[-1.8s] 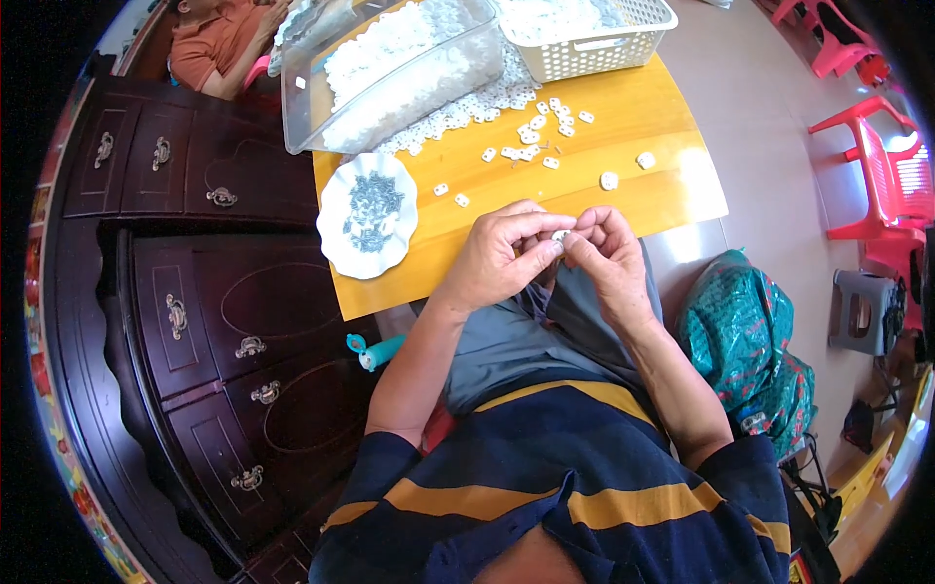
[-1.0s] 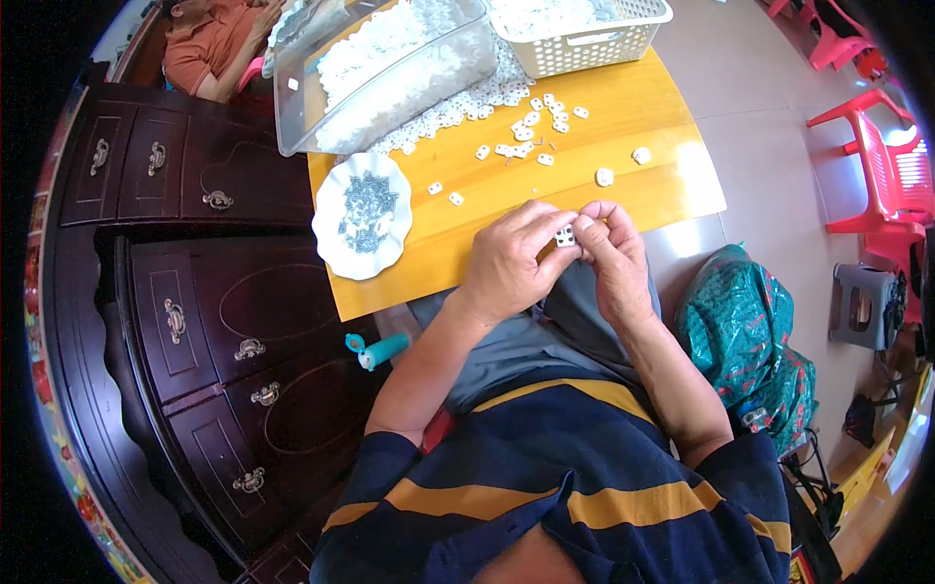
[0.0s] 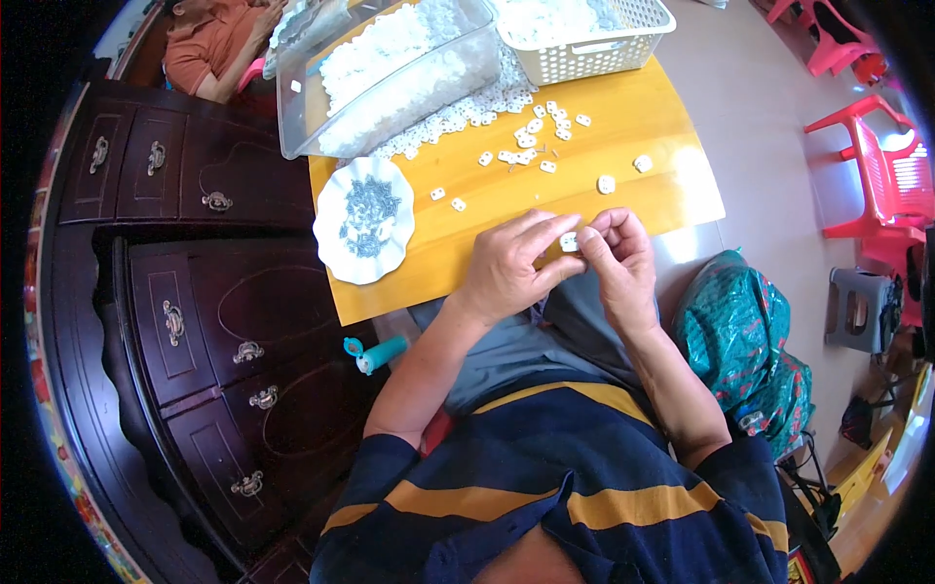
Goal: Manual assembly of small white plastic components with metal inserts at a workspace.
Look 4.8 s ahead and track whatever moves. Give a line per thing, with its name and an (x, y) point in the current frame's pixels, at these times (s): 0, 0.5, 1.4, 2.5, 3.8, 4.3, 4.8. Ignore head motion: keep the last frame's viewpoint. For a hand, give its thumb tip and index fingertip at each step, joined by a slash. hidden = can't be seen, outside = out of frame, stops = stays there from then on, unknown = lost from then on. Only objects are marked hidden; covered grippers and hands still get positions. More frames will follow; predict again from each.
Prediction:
white rounded plastic assembly: (570, 242) (637, 205) hidden (637, 188) stops
white two-hole plastic plate: (459, 204) (459, 204) (459, 204) hidden (530, 240) (559, 218) (558, 218)
left hand: (579, 259)/(573, 227) (509, 189)/(504, 183) (515, 242)/(509, 240) (484, 255)/(486, 248) (519, 241)/(519, 219) (513, 197)/(513, 185) (522, 148)/(524, 139)
right hand: (585, 231)/(593, 226) (646, 195)/(650, 191) (554, 163)/(557, 158) (489, 207)/(492, 197) (535, 238)/(538, 231) (561, 218)/(563, 211) (560, 218)/(562, 213)

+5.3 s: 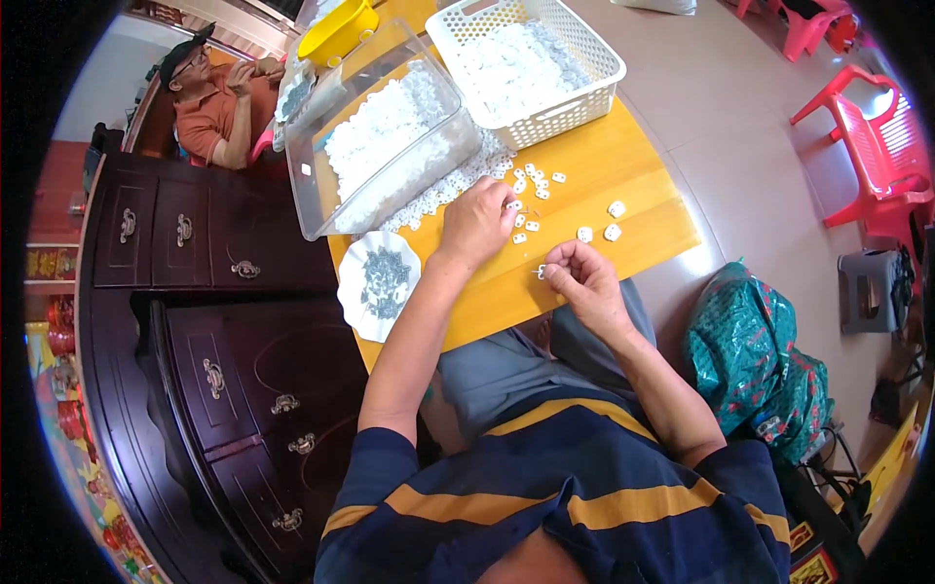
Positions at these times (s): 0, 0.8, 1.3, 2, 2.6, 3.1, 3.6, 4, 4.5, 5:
white rounded plastic housing: hidden (497, 249) (500, 274) (510, 278) (517, 279) (524, 274) (529, 268) (528, 275) (525, 278) (542, 277)
left hand: (512, 209)/(507, 204) (495, 253)/(501, 242) (495, 272)/(503, 263) (506, 273)/(511, 266) (512, 273)/(520, 266) (523, 265)/(527, 258) (535, 281)/(524, 247) (541, 289)/(532, 262) (534, 287)/(529, 266) (549, 284)/(547, 265)
right hand: (545, 270)/(546, 264) (549, 266)/(551, 262) (531, 271)/(534, 265) (533, 271)/(535, 266) (536, 274)/(538, 269) (534, 274)/(533, 272) (542, 265)/(534, 270) (546, 264)/(535, 270) (542, 269)/(533, 284) (555, 270)/(546, 282)

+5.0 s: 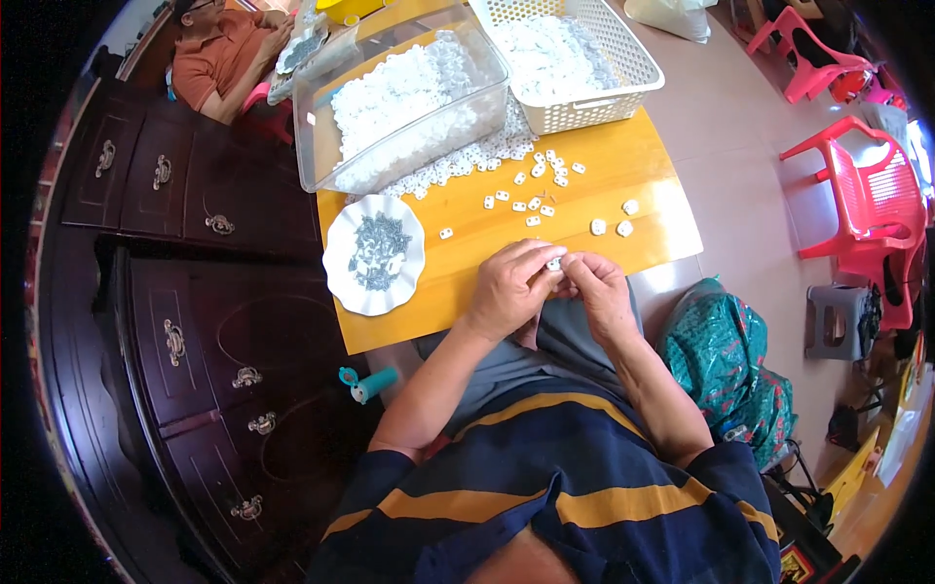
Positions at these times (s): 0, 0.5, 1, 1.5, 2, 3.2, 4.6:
white rounded plastic housing: (555, 263) hidden hidden hidden (638, 222) stops
white two-hole plastic plate: (548, 210) (548, 210) (548, 210) (548, 210) (548, 210) hidden (541, 257)
left hand: (560, 271)/(561, 252) (534, 211)/(529, 204) (539, 192)/(533, 193) (526, 193)/(520, 186) (496, 246)/(495, 244) (509, 254)/(511, 247) (529, 247)/(527, 230)
right hand: (566, 258)/(554, 270) (625, 234)/(629, 240) (637, 217)/(644, 222) (641, 225)/(651, 219) (567, 220)/(570, 215) (538, 261)/(542, 256) (546, 256)/(552, 250)

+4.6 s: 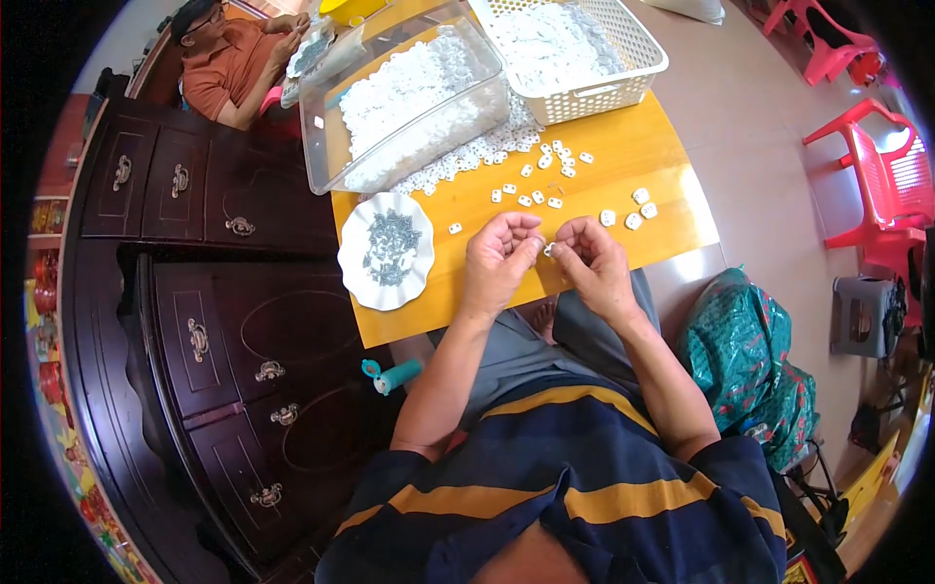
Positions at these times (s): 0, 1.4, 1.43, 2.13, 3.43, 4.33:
left hand: (537, 240)/(535, 222) (527, 176)/(527, 164) (530, 174)/(530, 162) (536, 163)/(535, 155) (530, 247)/(537, 228) (532, 260)/(544, 240)

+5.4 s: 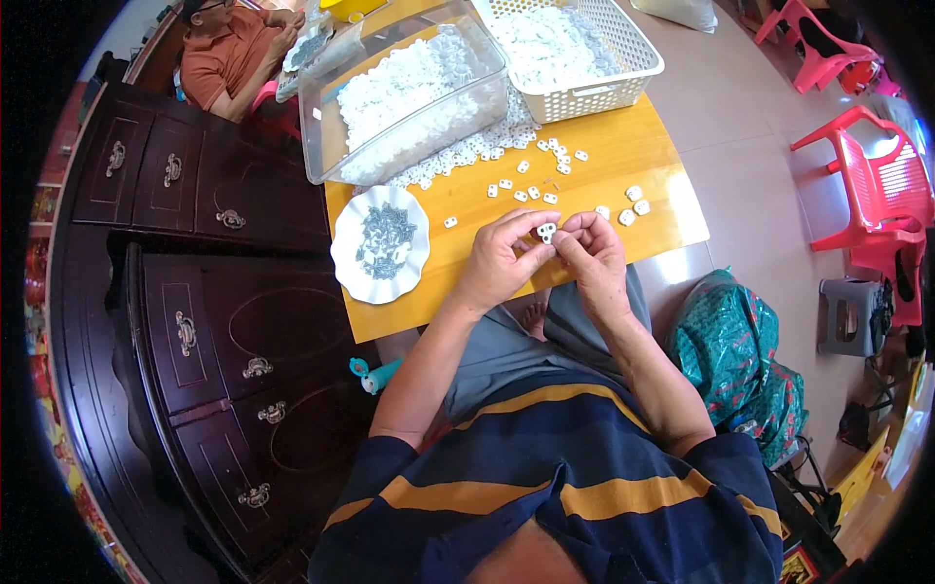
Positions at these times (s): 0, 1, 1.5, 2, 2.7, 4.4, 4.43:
white rounded plastic housing: (546, 232) (546, 239) (556, 243) (582, 261) (588, 258) hidden hidden
left hand: (551, 249)/(559, 217) (550, 252)/(551, 224) (560, 256)/(563, 230) (588, 271)/(589, 248) (592, 268)/(595, 247) (631, 301)/(641, 247) (633, 315)/(647, 262)
right hand: (558, 235)/(565, 228) (557, 234)/(565, 228) (568, 239)/(577, 234) (594, 257)/(604, 253) (600, 255)/(612, 254) (651, 264)/(634, 261) (652, 264)/(634, 260)

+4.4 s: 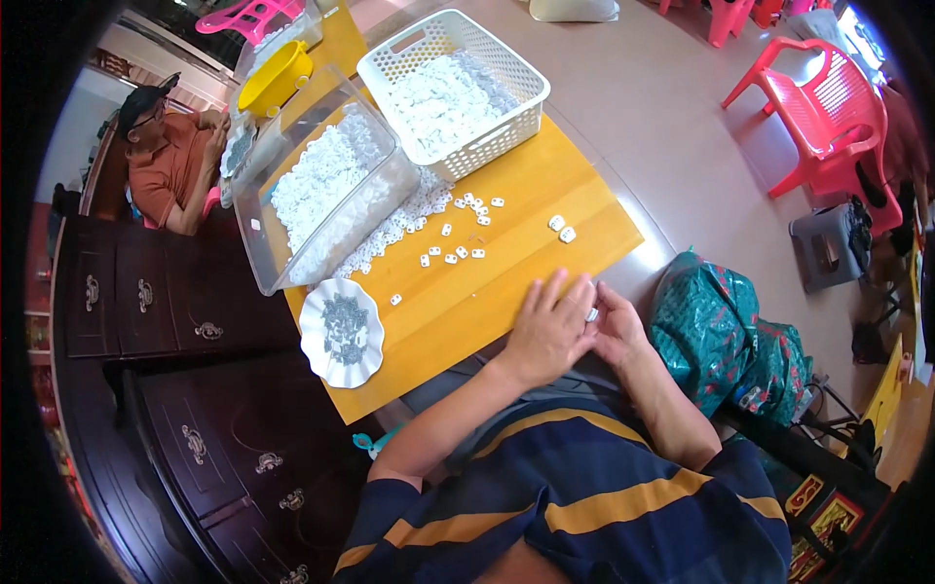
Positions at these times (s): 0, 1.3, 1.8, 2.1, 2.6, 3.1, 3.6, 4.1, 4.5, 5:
left hand: (591, 337)/(591, 284) (507, 315)/(503, 294) (512, 313)/(508, 295) (513, 311)/(507, 297) (513, 311)/(507, 297) (514, 312)/(508, 300) (515, 312)/(509, 298) (522, 311)/(508, 288) (533, 302)/(498, 250) (495, 272)/(462, 229)
right hand: (601, 280)/(582, 282) (545, 77)/(537, 109) (509, 208)/(512, 202) (490, 196)/(497, 189) (482, 187)/(497, 181) (463, 207)/(465, 201) (451, 224)/(453, 217) (478, 198)/(481, 192) (536, 215)/(540, 214) (499, 231)/(500, 213)

